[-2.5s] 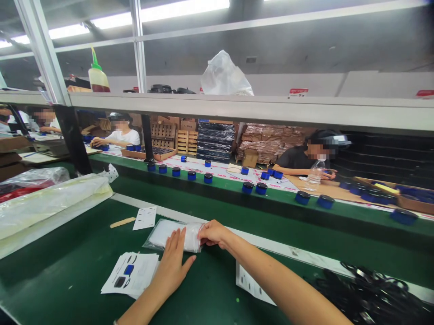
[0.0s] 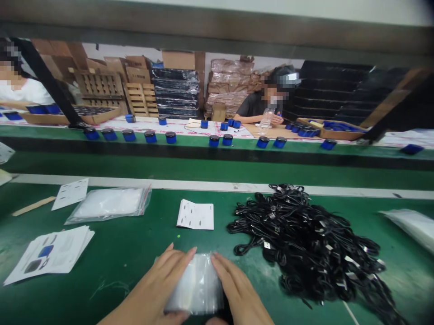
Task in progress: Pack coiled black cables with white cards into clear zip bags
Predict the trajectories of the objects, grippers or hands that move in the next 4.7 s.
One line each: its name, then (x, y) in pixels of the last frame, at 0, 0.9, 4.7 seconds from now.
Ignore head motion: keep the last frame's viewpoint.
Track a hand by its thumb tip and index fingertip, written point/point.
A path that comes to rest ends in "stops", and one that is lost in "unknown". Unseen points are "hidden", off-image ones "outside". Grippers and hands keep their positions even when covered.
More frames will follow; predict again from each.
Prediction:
stack of clear zip bags: (197, 284) (185, 290) (184, 274)
white printed card: (196, 215) (196, 215) (204, 231)
left hand: (182, 315)/(194, 252) (173, 265)/(181, 266) (161, 284)/(170, 299)
right hand: (212, 319)/(209, 258) (197, 315)/(205, 273) (204, 224)/(209, 241)

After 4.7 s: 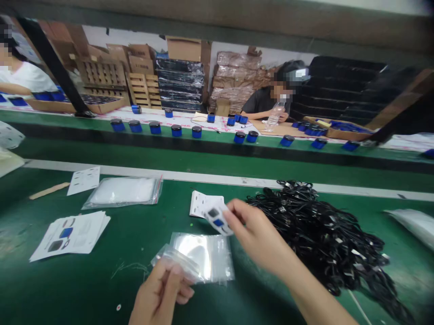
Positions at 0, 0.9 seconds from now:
clear zip bag: (176, 265) (132, 254)
white printed card: (218, 219) (170, 293)
left hand: (181, 264)/(188, 279) (135, 252)/(147, 276)
right hand: (222, 212)/(226, 227) (170, 323)/(166, 302)

